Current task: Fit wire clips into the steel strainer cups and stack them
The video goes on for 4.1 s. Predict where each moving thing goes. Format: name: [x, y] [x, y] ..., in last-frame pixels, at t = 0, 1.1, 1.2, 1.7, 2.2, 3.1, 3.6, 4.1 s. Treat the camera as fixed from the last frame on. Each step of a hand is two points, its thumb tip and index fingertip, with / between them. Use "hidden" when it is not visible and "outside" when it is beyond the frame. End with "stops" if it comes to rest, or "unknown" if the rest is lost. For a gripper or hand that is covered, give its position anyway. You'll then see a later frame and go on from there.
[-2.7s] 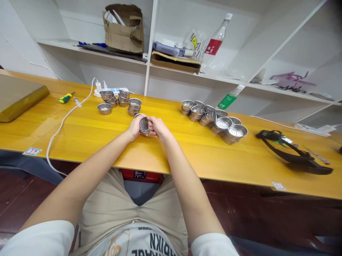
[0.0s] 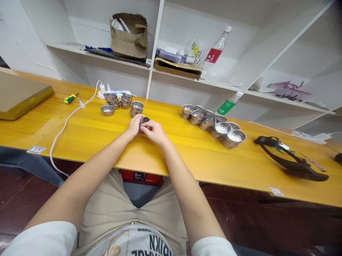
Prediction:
perforated steel strainer cup: [144, 123] [145, 125] [145, 125] [149, 125] [107, 105] stops
left hand: [142, 116]/[145, 118] [144, 114]/[148, 119] [141, 111]/[146, 118] [150, 132]/[154, 118] [111, 111]/[108, 99] [129, 105]/[128, 99] [140, 118]/[138, 109] [138, 117]/[138, 105]
right hand: [141, 128]/[140, 130] [150, 126]/[150, 124] [149, 126]/[150, 123] [153, 124]/[155, 123] [149, 122]/[150, 122] [155, 123]/[155, 122] [153, 129]/[153, 125] [153, 130]/[152, 129]

